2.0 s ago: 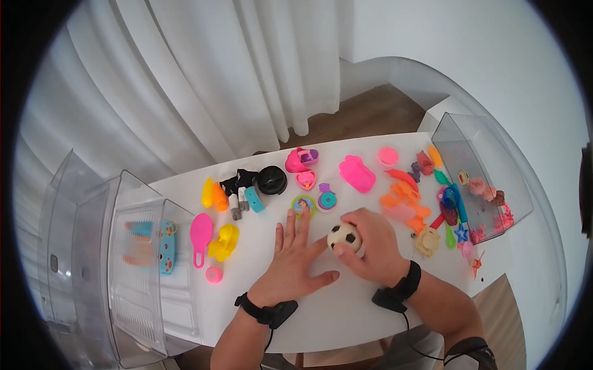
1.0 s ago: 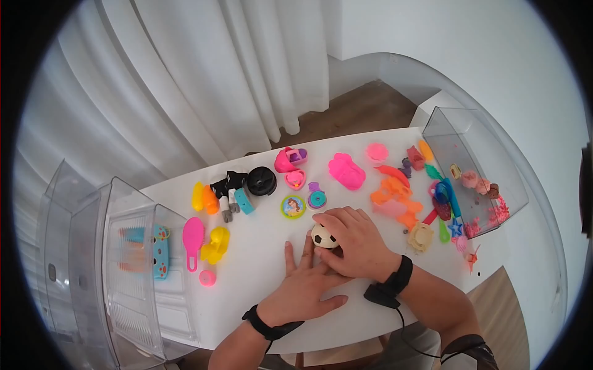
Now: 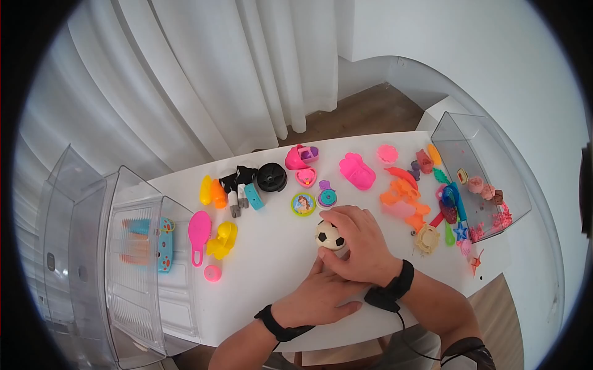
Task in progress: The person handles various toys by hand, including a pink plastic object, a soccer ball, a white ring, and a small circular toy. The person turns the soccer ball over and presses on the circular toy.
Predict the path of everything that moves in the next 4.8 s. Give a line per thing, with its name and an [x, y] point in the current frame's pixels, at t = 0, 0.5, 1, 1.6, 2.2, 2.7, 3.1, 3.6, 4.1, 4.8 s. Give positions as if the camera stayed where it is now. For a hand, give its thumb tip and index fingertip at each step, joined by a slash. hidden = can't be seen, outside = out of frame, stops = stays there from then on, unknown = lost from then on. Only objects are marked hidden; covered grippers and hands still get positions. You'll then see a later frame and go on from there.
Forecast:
small black and white soccer ball: [332, 235] [338, 232] [344, 236] [337, 250] [337, 249] [346, 233] [344, 233] [335, 236] [333, 244] [333, 244]
green round toy with princess picture: [303, 203] [303, 203] [303, 203] [303, 203] [303, 203] [305, 204] [311, 214] stops
left hand: [356, 306]/[371, 280] [356, 294]/[361, 270] [352, 283]/[348, 249] [324, 260]/[306, 223] [314, 246]/[294, 212] [336, 271]/[330, 230] [346, 285]/[349, 254] [352, 298]/[357, 271] [352, 307]/[371, 287] [360, 304]/[369, 287]
right hand: [323, 252]/[322, 218] [328, 247]/[331, 213] [334, 243]/[337, 212] [327, 265]/[330, 229] [327, 263]/[330, 229] [336, 247]/[343, 214] [336, 246]/[342, 212] [332, 251]/[335, 216] [328, 261]/[326, 226] [330, 261]/[331, 227]

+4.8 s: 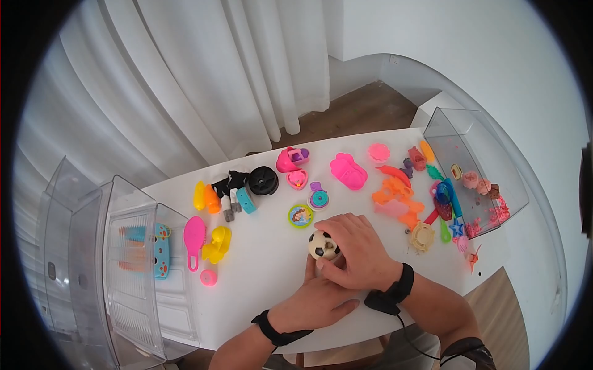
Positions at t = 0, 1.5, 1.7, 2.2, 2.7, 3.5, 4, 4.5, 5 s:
small black and white soccer ball: [324, 245] [337, 243] [327, 252] [325, 274] [322, 265] [340, 241] [332, 241] [341, 235] [337, 247]
green round toy with princess picture: [300, 216] [299, 213] [291, 205] [289, 201] stops
left hand: [355, 305]/[364, 287] [340, 281]/[331, 242] [333, 270]/[312, 227] [307, 251]/[303, 225] [301, 244]/[300, 227] [344, 291]/[346, 254] [350, 298]/[353, 277] [352, 304]/[360, 286] [313, 243]/[310, 223]
right hand: [322, 262]/[321, 228] [324, 252]/[330, 219] [318, 263]/[322, 227] [317, 288]/[318, 253] [320, 283]/[320, 246] [335, 254]/[340, 218] [333, 257]/[331, 225] [333, 253]/[336, 217] [331, 262]/[336, 215]

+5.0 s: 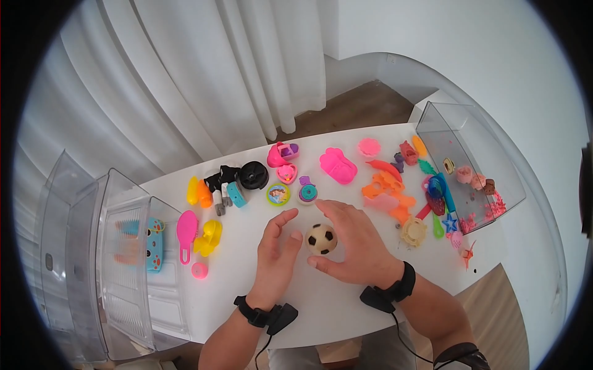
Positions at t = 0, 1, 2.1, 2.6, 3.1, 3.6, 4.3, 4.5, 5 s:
small black and white soccer ball: [322, 239] [305, 240] [304, 235] [314, 232] [313, 235] [312, 237] [302, 239] [310, 243] [309, 242]
left hand: [299, 235]/[297, 216] [324, 256]/[305, 221] [319, 252]/[297, 220] [319, 258]/[309, 219] [322, 256]/[307, 219] [295, 228]/[298, 216] [318, 256]/[298, 214] [325, 261]/[306, 214] [282, 225]/[300, 215]
right hand: [316, 254]/[320, 206] [321, 245]/[317, 222] [319, 243]/[316, 218] [317, 250]/[318, 217] [317, 256]/[314, 217] [314, 259]/[313, 216] [312, 265]/[312, 219] stops

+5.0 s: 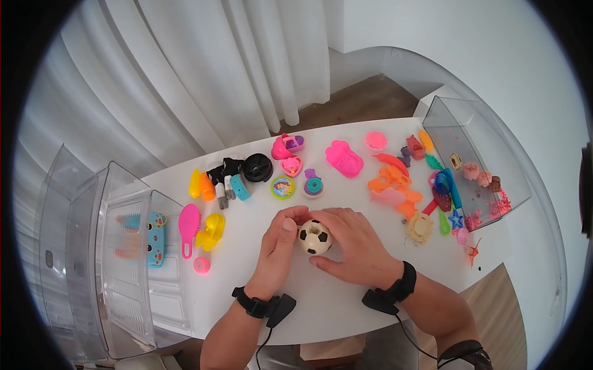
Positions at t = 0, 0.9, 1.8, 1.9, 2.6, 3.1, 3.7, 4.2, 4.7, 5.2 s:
small black and white soccer ball: [315, 237] [310, 229] [317, 237] [318, 236] [317, 236] [318, 235] [332, 228] [322, 236] [308, 233] [316, 238]
left hand: [288, 219]/[306, 209] [321, 247]/[304, 202] [322, 247]/[311, 212] [321, 247]/[312, 212] [301, 221]/[309, 211] [299, 221]/[309, 211] [303, 225]/[315, 220] [333, 262]/[321, 218] [324, 252]/[317, 214] [327, 257]/[321, 212]
right hand: [320, 255]/[318, 216] [324, 251]/[318, 210] [318, 255]/[316, 218] [319, 255]/[317, 218] [318, 254]/[319, 217] [318, 254]/[318, 215] [330, 225]/[335, 226] [334, 226]/[334, 235] [319, 242]/[322, 229] [317, 250]/[323, 229]

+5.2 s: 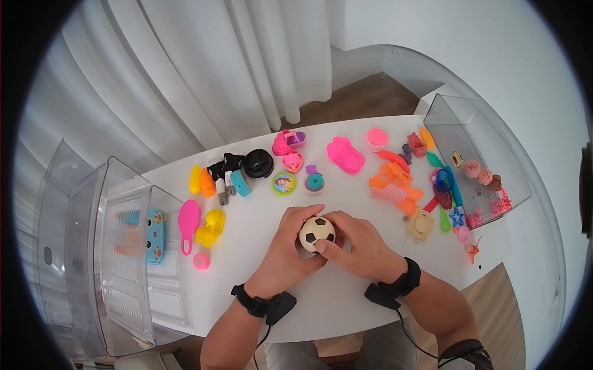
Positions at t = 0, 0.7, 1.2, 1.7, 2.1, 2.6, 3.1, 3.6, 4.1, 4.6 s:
small black and white soccer ball: [317, 234] [322, 233] [318, 222] [311, 221] [298, 214] [300, 216] [298, 214] [298, 214] [313, 220] [300, 222]
left hand: [328, 254]/[323, 207] [330, 255]/[323, 212] [325, 244]/[317, 205] [315, 228]/[314, 209] [291, 211]/[302, 205] [303, 214]/[302, 213] [299, 216]/[298, 197] [299, 221]/[296, 195] [320, 237]/[307, 202] [315, 229]/[297, 204]
right hand: [318, 246]/[324, 225] [325, 241]/[326, 221] [326, 237]/[327, 209] [324, 235]/[331, 222] [322, 249]/[312, 223] [318, 256]/[310, 228] [319, 254]/[308, 224] [322, 253]/[309, 223] [323, 238]/[322, 220] [330, 230]/[340, 202]

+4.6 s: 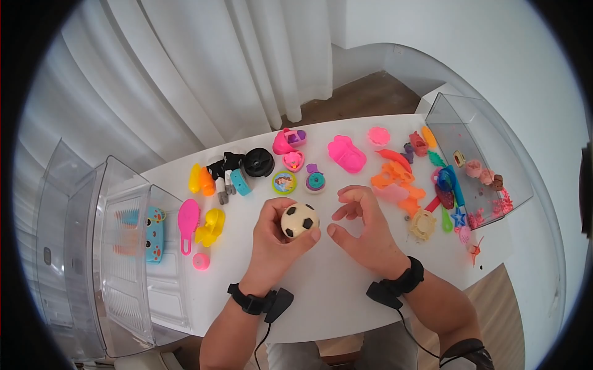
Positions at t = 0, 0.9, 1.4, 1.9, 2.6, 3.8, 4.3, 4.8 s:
small black and white soccer ball: [300, 222] [326, 222] [315, 227] [325, 226] [333, 230] [332, 235] [328, 235] [336, 228]
left hand: [316, 229]/[298, 203] [292, 216]/[292, 198] [296, 213]/[308, 204] [285, 210]/[309, 205] [287, 210]/[310, 207] [294, 212]/[313, 211] [295, 212]/[313, 211] [310, 225]/[317, 212]
right hand: [331, 231]/[341, 202] [324, 243]/[333, 203] [322, 251]/[321, 210] [321, 252]/[325, 205] [322, 251]/[325, 204] [318, 250]/[324, 208] [317, 255]/[318, 210] [324, 240]/[331, 208]

